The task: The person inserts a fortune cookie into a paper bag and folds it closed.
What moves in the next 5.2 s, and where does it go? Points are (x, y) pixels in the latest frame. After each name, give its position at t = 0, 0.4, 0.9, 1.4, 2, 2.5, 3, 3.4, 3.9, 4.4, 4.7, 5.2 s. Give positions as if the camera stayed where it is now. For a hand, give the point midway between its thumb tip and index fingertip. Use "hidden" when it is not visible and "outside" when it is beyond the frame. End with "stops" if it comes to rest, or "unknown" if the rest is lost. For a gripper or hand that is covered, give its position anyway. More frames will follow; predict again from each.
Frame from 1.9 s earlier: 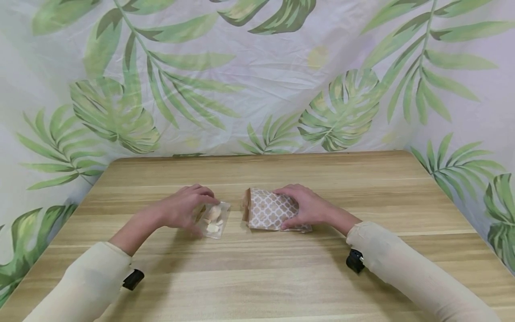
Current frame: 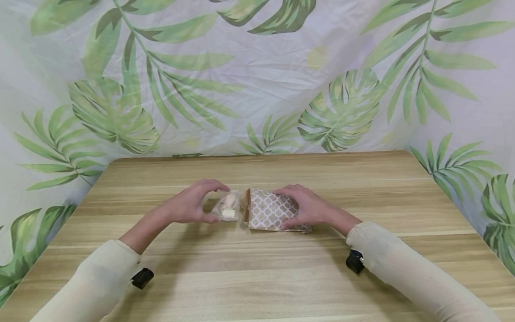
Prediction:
fortune cookie in clear wrapper: (229, 207) (232, 207) (235, 208) (236, 207) (240, 208) (242, 209) stops
left hand: (216, 205) (220, 205) (222, 206) (222, 204) (226, 206) (232, 207) (239, 209) (239, 209) (235, 207) (228, 203) (231, 205) (234, 206)

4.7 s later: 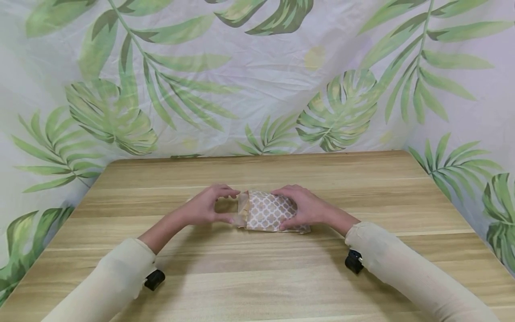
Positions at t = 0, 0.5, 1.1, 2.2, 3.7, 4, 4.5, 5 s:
left hand: (229, 206) (233, 207) (237, 205) stops

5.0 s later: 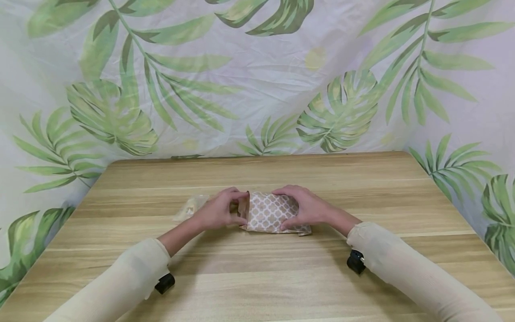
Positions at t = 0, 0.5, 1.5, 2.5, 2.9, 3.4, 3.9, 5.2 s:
fortune cookie in clear wrapper: (192, 207) (192, 207) (192, 207) (194, 210) (199, 209) (205, 206) (206, 203) (203, 201)
left hand: (239, 207) (239, 207) (197, 197) (193, 200) (197, 200) (200, 204) (196, 195) (195, 201)

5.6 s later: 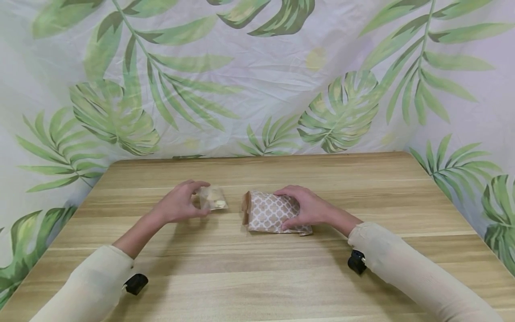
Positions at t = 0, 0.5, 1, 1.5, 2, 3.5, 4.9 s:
fortune cookie in clear wrapper: (212, 199) (221, 198) (230, 200) (234, 204) (234, 211) (238, 212) (245, 211)
left hand: (201, 198) (208, 197) (215, 199) (221, 204) (220, 210) (227, 210) (236, 208)

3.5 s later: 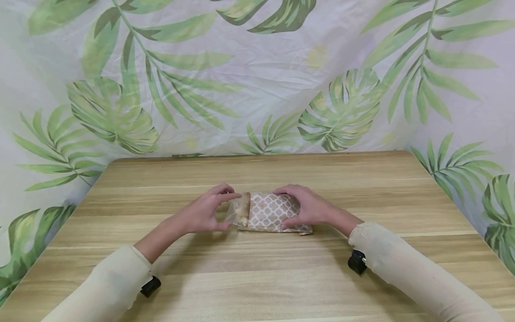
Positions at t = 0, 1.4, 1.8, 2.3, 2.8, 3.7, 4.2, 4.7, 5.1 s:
left hand: (226, 209) (235, 207) (231, 208) (231, 209) (235, 209) (241, 207) (238, 208) (234, 208) (227, 203)

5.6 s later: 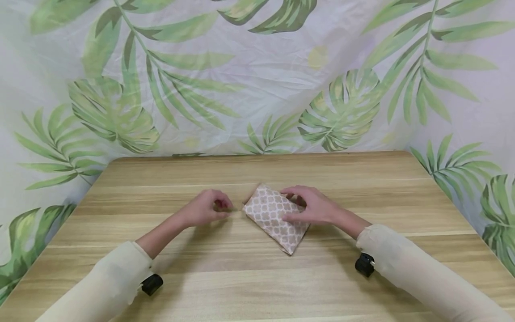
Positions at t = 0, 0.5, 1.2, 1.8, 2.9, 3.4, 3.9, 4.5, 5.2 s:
patterned brown paper bag: (275, 217) (273, 220) (263, 216) (263, 197) (264, 194) (263, 196) (264, 198) (264, 197) (262, 194)
left hand: (222, 211) (231, 210) (239, 202) (239, 185) (240, 191) (238, 192) (240, 197) (249, 188) (249, 180)
right hand: (272, 203) (274, 203) (269, 201) (270, 189) (271, 191) (270, 191) (268, 194) (263, 186) (260, 176)

